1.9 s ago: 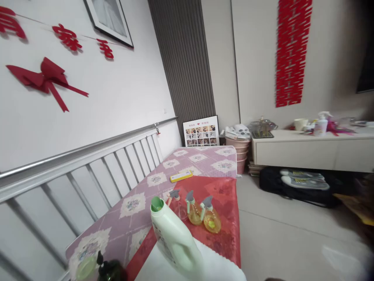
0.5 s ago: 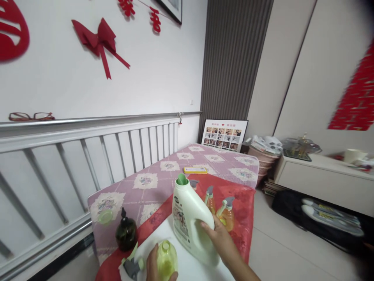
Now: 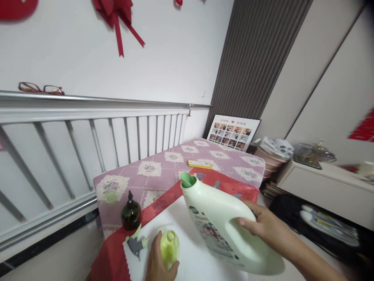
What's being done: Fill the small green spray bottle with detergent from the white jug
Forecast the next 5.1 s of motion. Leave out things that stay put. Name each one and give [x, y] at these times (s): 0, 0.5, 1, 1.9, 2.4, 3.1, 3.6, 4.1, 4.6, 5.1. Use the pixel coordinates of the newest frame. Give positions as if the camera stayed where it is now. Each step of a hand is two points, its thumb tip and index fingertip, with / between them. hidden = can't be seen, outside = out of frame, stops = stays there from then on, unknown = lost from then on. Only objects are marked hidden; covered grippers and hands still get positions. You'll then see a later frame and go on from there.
white detergent jug: [228, 229] [228, 236] [227, 242] hidden hidden [225, 239] stops

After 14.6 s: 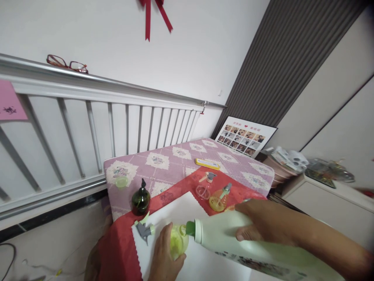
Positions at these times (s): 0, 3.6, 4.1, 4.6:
white detergent jug: [242, 242] [195, 199] stops
grey and green trigger spray head: [144, 231] [144, 227] [166, 202] [222, 217]
right hand: [238, 233]/[242, 226] [156, 235]/[153, 226] [175, 214]/[172, 206] [221, 232]/[212, 218]

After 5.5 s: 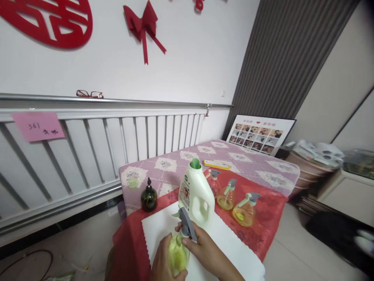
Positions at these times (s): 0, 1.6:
grey and green trigger spray head: [186, 223] [181, 237]
right hand: [181, 238]/[177, 227] [179, 252]/[179, 244]

